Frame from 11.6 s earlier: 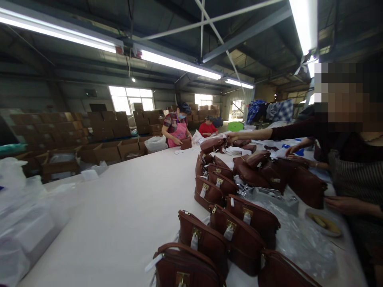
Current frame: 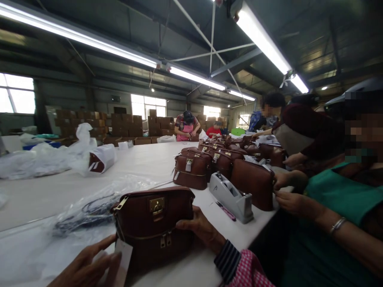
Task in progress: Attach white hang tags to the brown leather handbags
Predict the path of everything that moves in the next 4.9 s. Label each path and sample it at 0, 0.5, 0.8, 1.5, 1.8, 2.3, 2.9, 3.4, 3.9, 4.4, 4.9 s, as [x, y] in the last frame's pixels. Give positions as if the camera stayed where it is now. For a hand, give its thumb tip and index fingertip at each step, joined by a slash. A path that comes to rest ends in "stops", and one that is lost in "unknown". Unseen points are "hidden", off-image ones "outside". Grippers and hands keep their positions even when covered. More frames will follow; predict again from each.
brown leather handbag with hang tag: [156, 227] [157, 227] [156, 228] [164, 219] [166, 219] [166, 217] [151, 227] stops
small translucent white sleeve: hidden hidden hidden hidden hidden hidden outside outside [110, 280] [133, 269] [148, 262]
right hand: [176, 226]/[172, 206] [179, 223]/[174, 208] [180, 224]/[175, 209] [179, 219]/[178, 210] [180, 223]/[178, 207] [177, 224]/[180, 207] outside outside [115, 272]/[120, 277] [136, 260]/[142, 260] [151, 256]/[156, 239]

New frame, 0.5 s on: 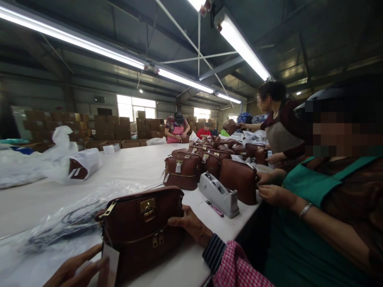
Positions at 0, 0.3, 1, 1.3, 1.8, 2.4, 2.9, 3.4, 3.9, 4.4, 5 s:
brown leather handbag with hang tag: [145, 230] [145, 230] [153, 222] [155, 221] [155, 219] [139, 230] stops
small translucent white sleeve: hidden hidden hidden hidden hidden outside outside [96, 286] [120, 272] [137, 263] [144, 254]
right hand: [168, 223]/[163, 209] [168, 224]/[164, 210] [168, 220]/[167, 211] [169, 223]/[168, 209] [166, 225]/[170, 208] outside outside [102, 277]/[107, 283] [124, 262]/[130, 262] [139, 256]/[144, 240] [140, 251]/[148, 258]

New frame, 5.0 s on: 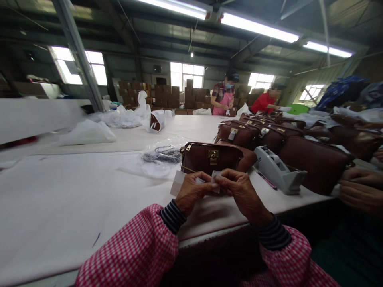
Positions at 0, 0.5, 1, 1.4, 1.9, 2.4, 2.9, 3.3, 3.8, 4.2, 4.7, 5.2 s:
small translucent white sleeve: [216, 180] [207, 179] [206, 179] [207, 178] [209, 173] [210, 170] [212, 167] [214, 167] [213, 165] stops
left hand: [220, 184]/[211, 185] [211, 180]/[205, 182] [209, 181]/[207, 182] [209, 180]/[207, 180] [211, 175]/[210, 176] [212, 172]/[210, 173] [215, 168]/[212, 169] [219, 168]/[214, 166] [215, 160]/[210, 164] [218, 156]/[211, 161] [219, 158]/[208, 160] [218, 153]/[211, 160]
right hand: [216, 176]/[218, 184] [232, 167]/[230, 166] [223, 161]/[214, 157] [215, 159]/[212, 163] [218, 156]/[216, 161] [218, 157]/[216, 162] [220, 152]/[206, 148] [221, 160]/[222, 156] [214, 157]/[218, 155] [217, 162]/[216, 155] [215, 156]/[216, 151] [219, 160]/[216, 154]

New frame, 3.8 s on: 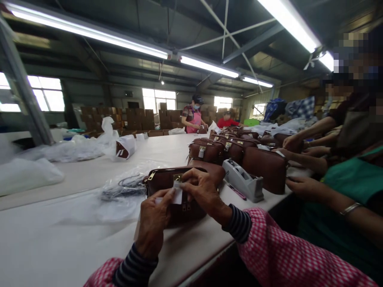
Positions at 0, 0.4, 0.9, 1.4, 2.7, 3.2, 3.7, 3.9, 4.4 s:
left hand: [177, 187]/[176, 192] [181, 182]/[178, 188] [183, 184]/[175, 187] [181, 179]/[177, 187] [179, 188]/[178, 191] stops
right hand: [178, 184]/[183, 181] [181, 189]/[180, 181] [179, 182]/[180, 176] [183, 186]/[179, 180] [188, 182]/[182, 177] [185, 179]/[177, 176] [187, 181]/[177, 179] [183, 184]/[172, 182] [182, 182]/[176, 184]

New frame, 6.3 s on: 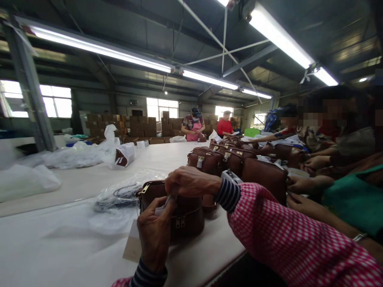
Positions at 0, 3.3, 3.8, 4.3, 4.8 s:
small translucent white sleeve: [170, 200] hidden [166, 199] [163, 200] [162, 201]
piece of clear tape: hidden [257, 192] [233, 192] [202, 192] [159, 192]
right hand: [175, 193]/[170, 196] [258, 188]/[261, 190] unknown

